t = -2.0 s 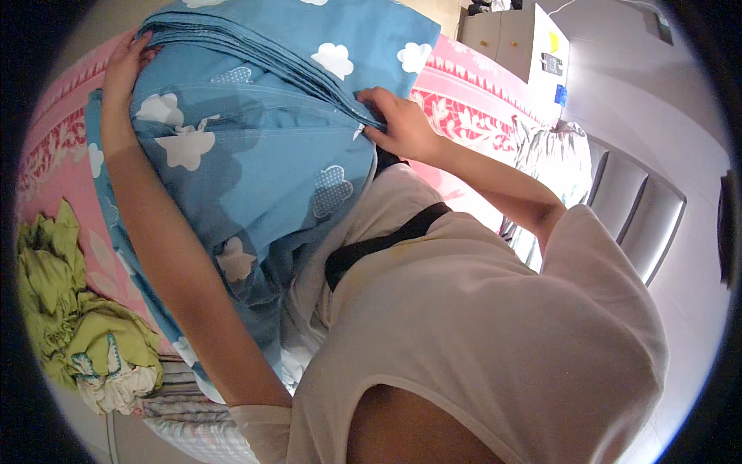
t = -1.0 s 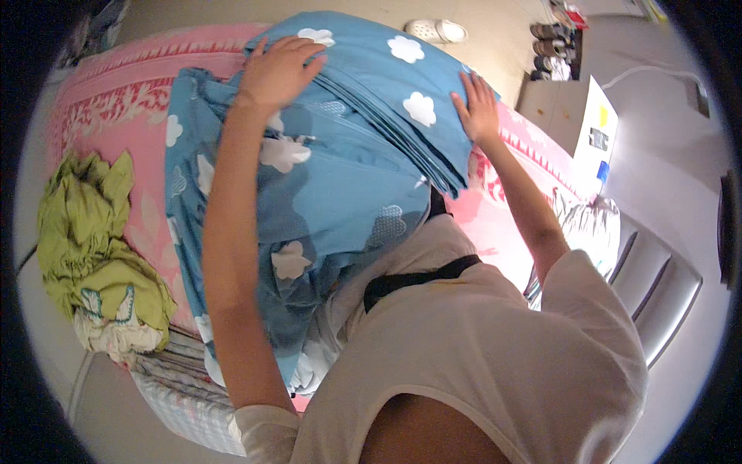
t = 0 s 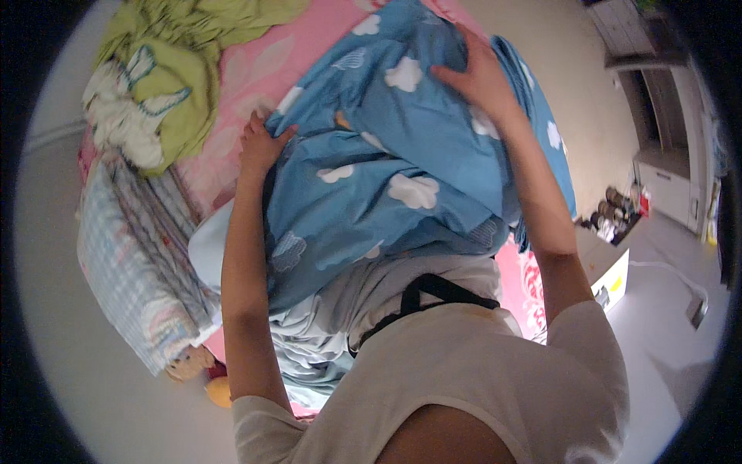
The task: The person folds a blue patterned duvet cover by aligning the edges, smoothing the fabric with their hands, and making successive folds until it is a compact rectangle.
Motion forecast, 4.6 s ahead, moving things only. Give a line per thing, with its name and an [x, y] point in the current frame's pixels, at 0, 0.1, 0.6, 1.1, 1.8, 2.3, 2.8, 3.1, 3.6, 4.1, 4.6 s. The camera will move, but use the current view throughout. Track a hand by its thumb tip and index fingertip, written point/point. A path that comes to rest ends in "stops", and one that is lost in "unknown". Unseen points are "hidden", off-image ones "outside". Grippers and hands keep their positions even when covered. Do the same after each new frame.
blue cloud-patterned duvet cover: [406, 157] [389, 155] [375, 147] [359, 166] [322, 173] [358, 176] [341, 195] [330, 198] [304, 228] [310, 232] [296, 228]
left hand: [292, 127]/[270, 111] [293, 133]/[286, 122] [273, 142]/[259, 128] [215, 138]/[214, 132] [176, 129]/[185, 128] [214, 196]/[232, 189] [212, 240]/[217, 225] [226, 296]/[226, 276] [246, 295]/[226, 279] [225, 257]/[216, 242] [234, 303]/[220, 290]
right hand: [434, 66]/[458, 25] [430, 38]/[444, 18] [399, 57]/[379, 43] [384, 88]/[348, 50] [365, 116]/[332, 81] [316, 257]/[291, 253] [311, 273]/[283, 269] [326, 267]/[298, 265] [302, 285]/[291, 271] [297, 275]/[292, 264] [315, 273]/[304, 261]

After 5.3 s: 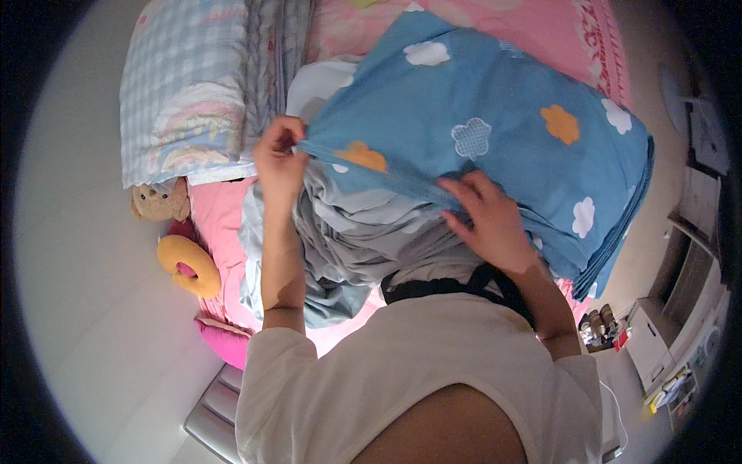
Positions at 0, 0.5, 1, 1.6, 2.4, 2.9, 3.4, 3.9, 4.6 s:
blue cloud-patterned duvet cover: [481, 139] [504, 143] [508, 147] [502, 145] [512, 149] [512, 149] [511, 149] [500, 148] [496, 147]
left hand: [308, 145]/[299, 136] [296, 112]/[300, 108] [286, 135]/[293, 110] [289, 105]/[287, 82] [294, 52]/[302, 27] [340, 65]/[334, 50] [279, 72]/[280, 52] [279, 96]/[282, 73] [242, 86]/[253, 78]
right hand: [452, 217]/[451, 189] [558, 246]/[566, 240] [543, 251]/[549, 240] [523, 249]/[532, 238] [542, 248]/[546, 232] [551, 244]/[561, 235] [535, 253]/[547, 245] [540, 250]/[546, 243] [462, 177]/[457, 135]

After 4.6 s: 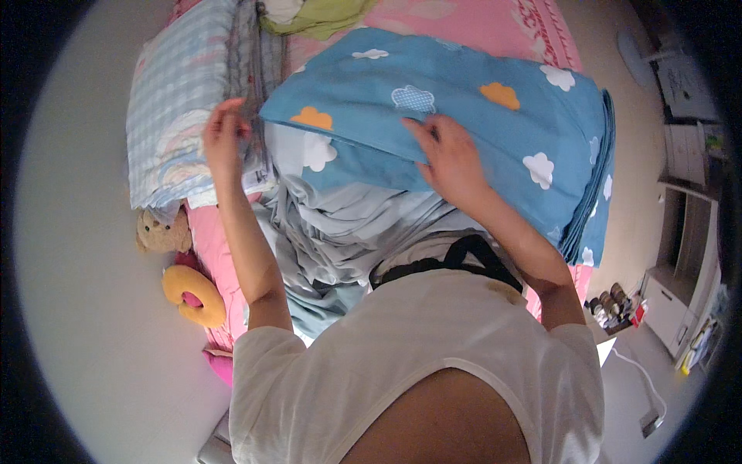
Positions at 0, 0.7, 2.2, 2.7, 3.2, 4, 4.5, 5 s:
blue cloud-patterned duvet cover: [446, 128] [428, 98] [456, 124] [437, 95] [446, 126] [435, 116] [429, 111] [412, 117]
left hand: [232, 109]/[241, 103] [257, 128]/[252, 124] [364, 54]/[364, 61] [273, 8]/[270, 5] [308, 69]/[290, 50] [373, 168]/[371, 144] [251, 79]/[260, 43] [237, 58]/[236, 42]
right hand: [424, 162]/[409, 123] outside [357, 194]/[326, 169] [573, 56]/[573, 75] [488, 69]/[488, 53] [445, 139]/[444, 125] [509, 64]/[515, 55] [445, 110]/[443, 102]

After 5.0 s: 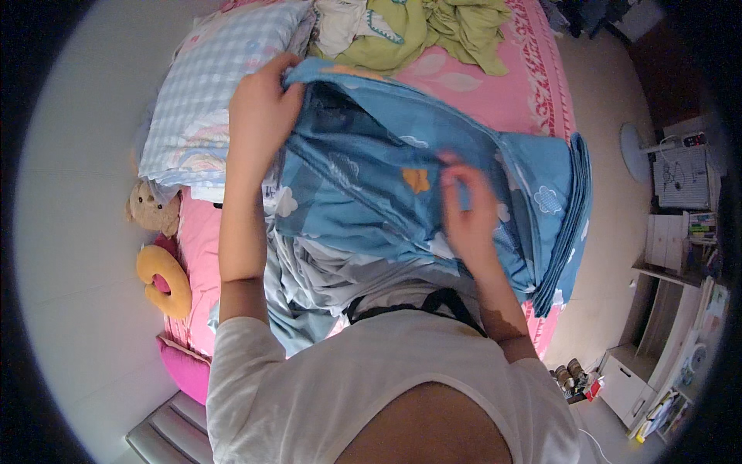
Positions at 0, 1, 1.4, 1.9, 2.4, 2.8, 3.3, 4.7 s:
blue cloud-patterned duvet cover: [423, 180] [428, 166] [432, 167] [449, 162] [445, 161] [446, 158] [447, 161] [425, 196]
left hand: [296, 81]/[299, 65] [302, 13]/outside [339, 66]/[344, 43] [428, 24]/[409, 28] [378, 0]/[394, 6] [360, 8]/[374, 11] [429, 20]/[433, 7] [257, 221]/[249, 188]
right hand: [451, 179]/[451, 173] [470, 191]/[477, 155] [514, 114]/[527, 104] [566, 102]/[545, 85] [409, 128]/[408, 118] [381, 159]/[380, 145] [460, 149]/[462, 115] [473, 281]/[475, 262]

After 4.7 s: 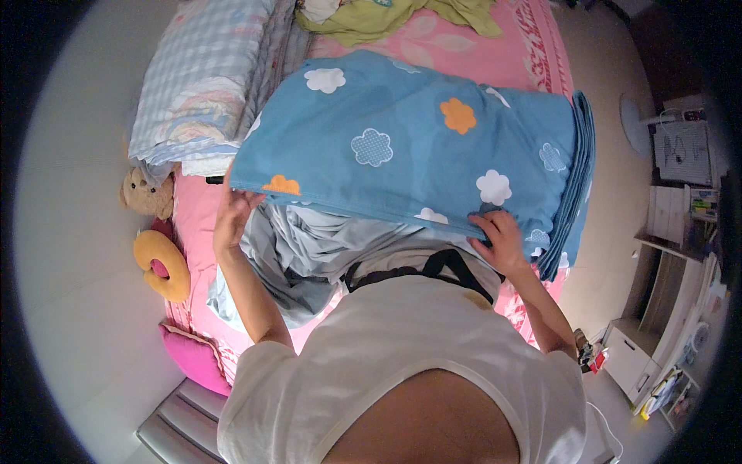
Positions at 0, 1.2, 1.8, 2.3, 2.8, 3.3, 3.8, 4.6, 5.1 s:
blue cloud-patterned duvet cover: [417, 151] [435, 155] [464, 118] [453, 108] [436, 137] [437, 115] [434, 125] [432, 128] [441, 125]
left hand: [246, 189]/[236, 158] [225, 128]/[226, 107] outside outside [416, 140]/[424, 129] [346, 16]/[335, 7] [337, 34]/[328, 22] [350, 83]/[354, 64] [341, 37]/[332, 32]
right hand: [474, 240]/[475, 219] [529, 244]/[537, 222] [591, 175]/[602, 160] [558, 140]/[569, 128] [467, 109]/[476, 98] [467, 104]/[475, 73] [496, 92]/[496, 90] [492, 99]/[504, 89] [379, 163]/[381, 140]

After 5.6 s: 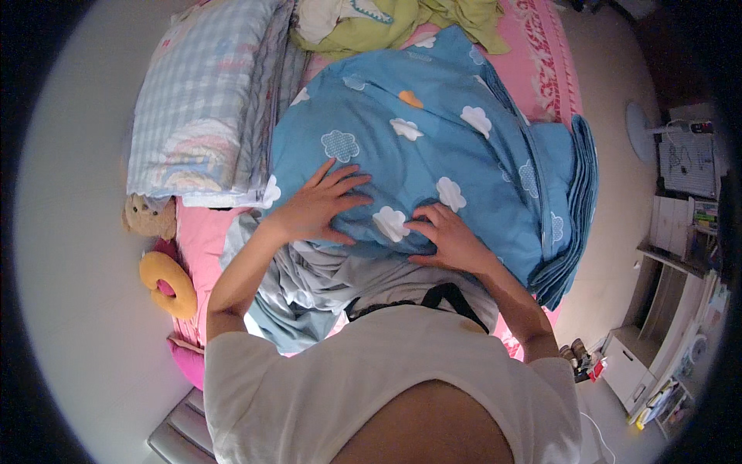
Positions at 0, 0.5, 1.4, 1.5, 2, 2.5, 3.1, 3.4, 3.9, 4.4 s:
blue cloud-patterned duvet cover: [435, 162] [408, 174] [416, 178] [419, 179] [451, 181] [431, 187] [427, 169] [428, 166] [420, 160] [419, 188]
left hand: [350, 220]/[367, 188] [238, 216]/[245, 193] [266, 199]/[263, 190] [252, 170]/[248, 162] [197, 132]/[203, 125] [313, 200]/[304, 179] [345, 85]/[329, 69] [354, 47]/[350, 43] [389, 63]/[398, 44] [432, 110]/[440, 100]
right hand: [416, 253]/[409, 224] [411, 264]/[391, 251] [448, 274]/[434, 252] [467, 278]/[459, 257] [542, 290]/[545, 269] [490, 271]/[493, 246] [434, 222]/[435, 186] [505, 109]/[518, 113] [483, 95]/[488, 74] [429, 153]/[423, 113]

